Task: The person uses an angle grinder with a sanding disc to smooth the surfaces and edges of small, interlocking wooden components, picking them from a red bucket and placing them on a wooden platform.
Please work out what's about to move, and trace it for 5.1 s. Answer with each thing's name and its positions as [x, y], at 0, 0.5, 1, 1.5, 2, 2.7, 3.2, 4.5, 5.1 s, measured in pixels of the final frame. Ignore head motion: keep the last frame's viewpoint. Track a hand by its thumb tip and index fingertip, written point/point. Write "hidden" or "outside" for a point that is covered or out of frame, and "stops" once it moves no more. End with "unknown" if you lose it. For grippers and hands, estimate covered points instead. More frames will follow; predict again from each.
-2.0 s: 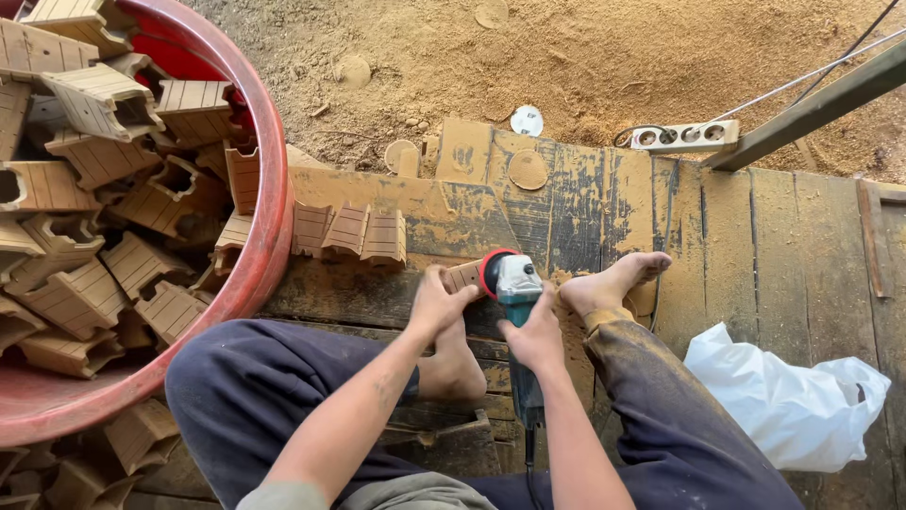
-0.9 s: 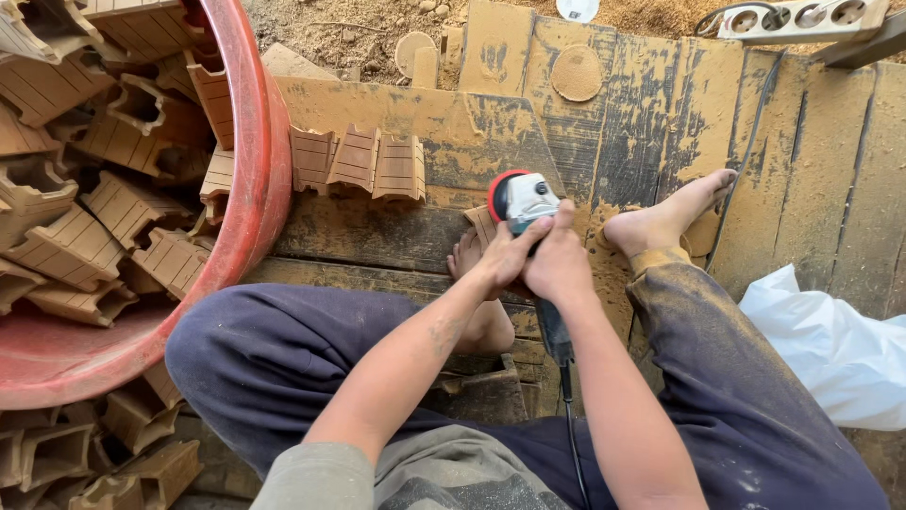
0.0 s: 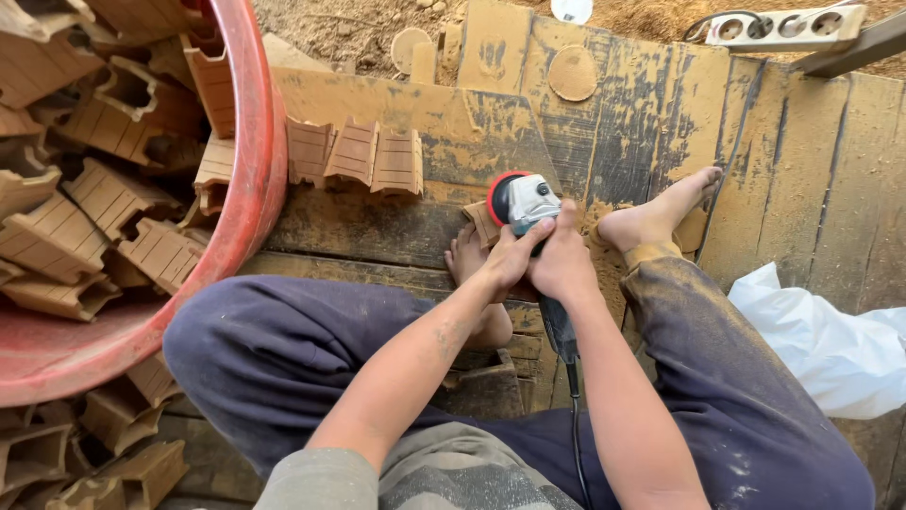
teal angle grinder with red sanding disc: [541, 254] [527, 256] [542, 252] [541, 265] [543, 274] [534, 281] [554, 282] [539, 272] [543, 265]
left hand: [561, 219]/[531, 228] [539, 218]/[503, 228] [560, 222]/[530, 226] [551, 236]/[519, 240] [571, 242]/[539, 245] [557, 248]/[525, 244] [600, 254]/[562, 254] [572, 250]/[539, 249] [568, 235]/[544, 239]
right hand: [524, 249]/[562, 208] [514, 254]/[549, 210] [546, 234]/[572, 205] [546, 246]/[566, 218] [546, 261]/[569, 228] [534, 276]/[557, 238] [548, 267]/[581, 235] [530, 269]/[567, 235] [530, 268]/[571, 226]

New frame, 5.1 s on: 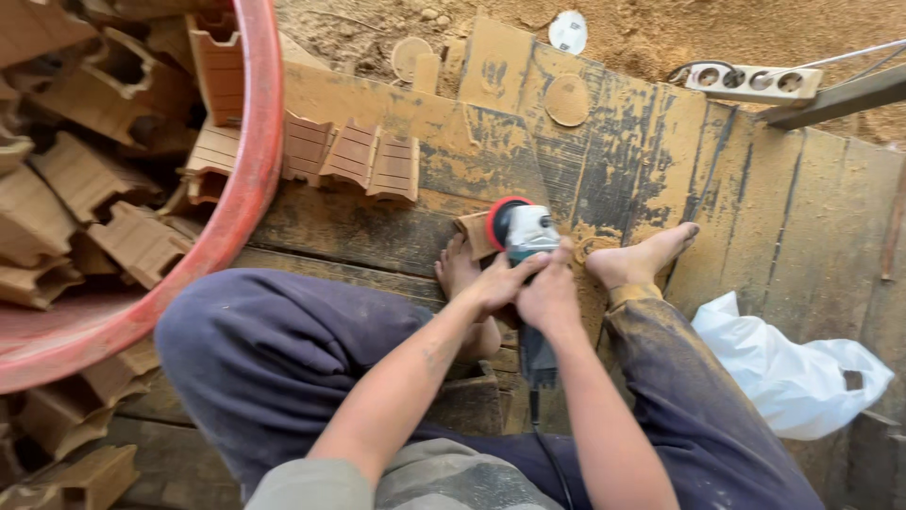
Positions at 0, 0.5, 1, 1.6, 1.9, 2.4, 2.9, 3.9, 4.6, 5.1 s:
teal angle grinder with red sanding disc: [532, 280] [536, 274] [561, 280] [591, 297] [557, 291] [523, 281] [544, 280] [520, 280] [513, 293] [530, 283]
left hand: [563, 253]/[535, 255] [563, 244]/[531, 252] [514, 250]/[489, 249] [493, 242]/[497, 222] [480, 232]/[471, 215] [556, 243]/[510, 252] [581, 248]/[542, 256] [556, 245]/[521, 250] [583, 256]/[546, 257] [571, 255]/[534, 255]
right hand: [519, 282]/[560, 244] [526, 265]/[567, 233] [542, 265]/[594, 236] [569, 279]/[629, 263] [539, 278]/[586, 247] [509, 280]/[549, 238] [538, 276]/[575, 245] [526, 269]/[553, 241] [526, 282]/[543, 258] [550, 271]/[571, 247]

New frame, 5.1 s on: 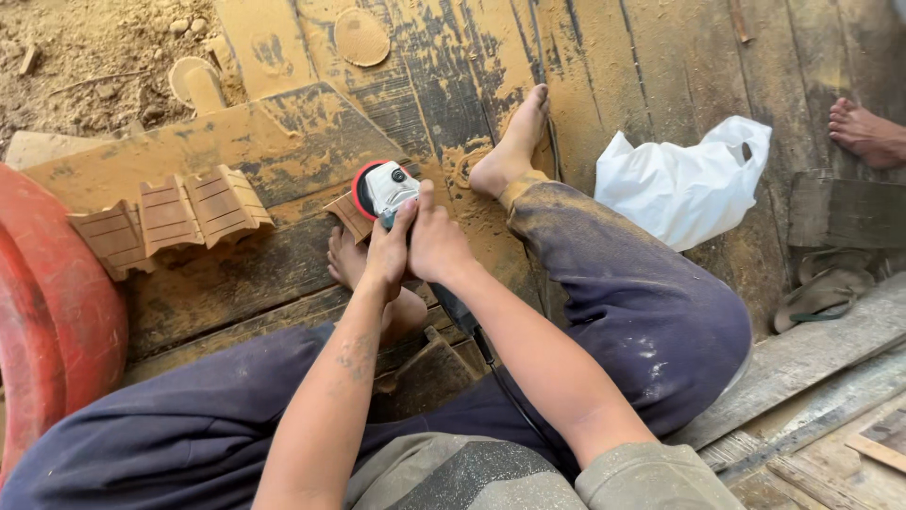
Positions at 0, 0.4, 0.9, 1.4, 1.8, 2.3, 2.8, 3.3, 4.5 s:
teal angle grinder with red sanding disc: [413, 237] [411, 237] [414, 257] [410, 271] [412, 276] [406, 271] [473, 220] [455, 228] [397, 241]
hollow grooved wooden piece: [354, 211] [354, 211] [354, 211] [354, 211] [354, 211] [354, 211] [370, 207] [375, 209] [355, 211]
left hand: [431, 191]/[413, 206] [426, 190]/[413, 206] [432, 207]/[414, 220] [411, 233]/[394, 243] [409, 238]/[394, 251] [405, 235]/[389, 248] [374, 252]/[358, 196] [377, 236]/[356, 196] [402, 193]/[399, 219]
right hand: [416, 218]/[428, 183] [413, 219]/[425, 184] [419, 246]/[426, 209] [413, 256]/[422, 218] [404, 262]/[419, 220] [394, 267]/[410, 217] [449, 218]/[495, 173] [425, 225]/[470, 171] [375, 231]/[395, 180]

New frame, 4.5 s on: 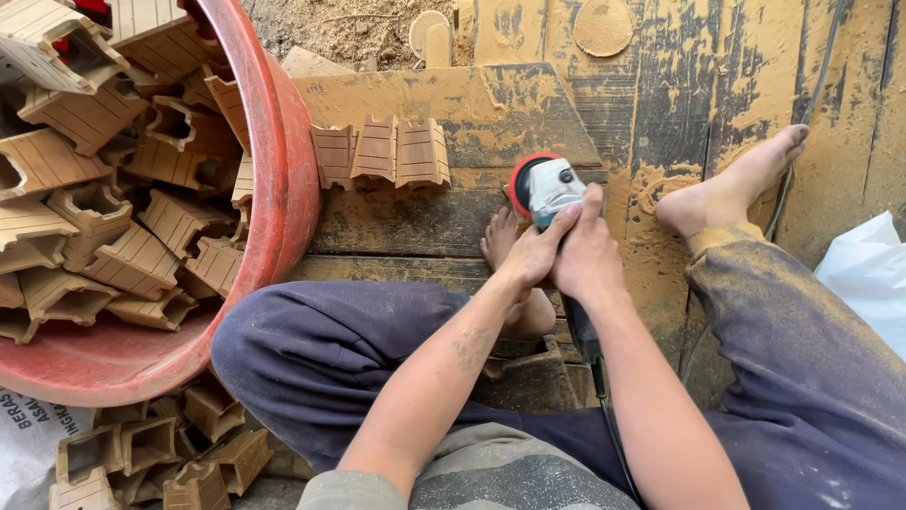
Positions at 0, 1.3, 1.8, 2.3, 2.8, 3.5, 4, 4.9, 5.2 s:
teal angle grinder with red sanding disc: [566, 248] [596, 257] [571, 282] [586, 273] [597, 275] [585, 285] [600, 272] [561, 252] [643, 256]
hollow grooved wooden piece: [524, 195] [524, 195] [524, 195] [524, 195] [524, 195] [524, 195] [524, 195] [542, 198] [548, 199]
left hand: [596, 204]/[571, 224] [640, 220]/[604, 233] [591, 247]/[558, 254] [613, 241]/[585, 244] [635, 246]/[602, 258] [633, 253]/[595, 263] [629, 233]/[604, 253] [558, 224]/[527, 220] [552, 232]/[534, 193]
right hand: [553, 232]/[593, 188] [575, 243]/[632, 209] [563, 266]/[600, 228] [583, 262]/[619, 227] [587, 263]/[631, 227] [589, 268]/[619, 229] [595, 246]/[634, 216] [545, 239]/[587, 193] [628, 238]/[702, 214]

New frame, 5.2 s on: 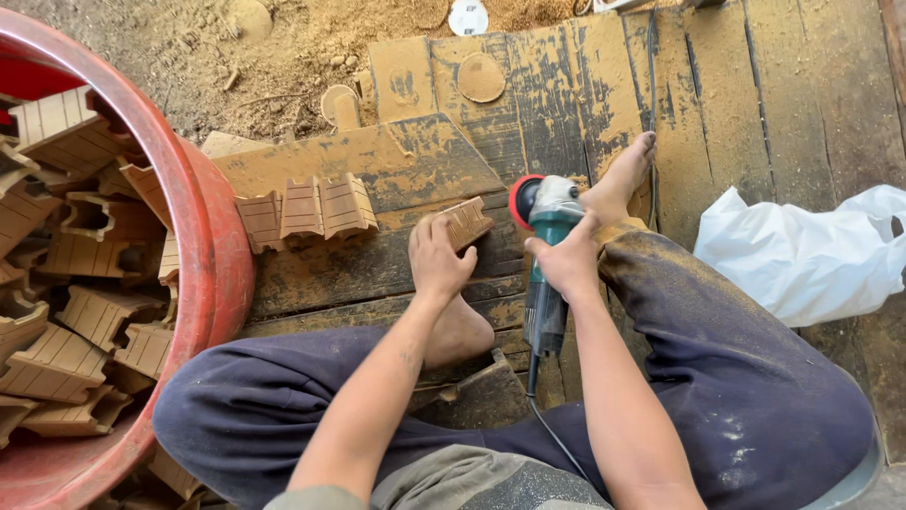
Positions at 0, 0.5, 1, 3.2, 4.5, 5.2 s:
teal angle grinder with red sanding disc: [549, 255] [544, 250] [482, 274] [530, 362] [487, 353] [501, 325]
left hand: [472, 252]/[449, 220] [454, 233]/[455, 217] [489, 242]/[477, 255] outside [505, 464]/[486, 417] [533, 436]/[469, 360]
right hand: [532, 242]/[586, 212] [521, 237]/[574, 203] [464, 275]/[487, 222] [528, 342]/[498, 336] [476, 335]/[495, 294] [466, 364]/[551, 279]

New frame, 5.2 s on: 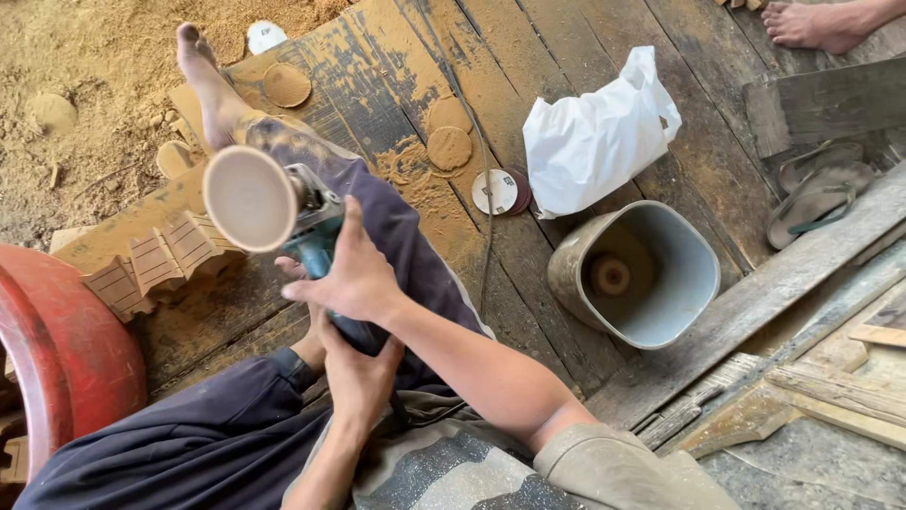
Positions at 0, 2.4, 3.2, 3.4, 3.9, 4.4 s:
teal angle grinder with red sanding disc: [323, 255] [369, 269] [388, 266] [384, 278] [371, 312] [382, 314]
left hand: [398, 338]/[325, 303] [305, 266]/[329, 254] [311, 280]/[341, 273] [294, 284]/[324, 279] [273, 293]/[286, 275] [317, 276]/[280, 227]

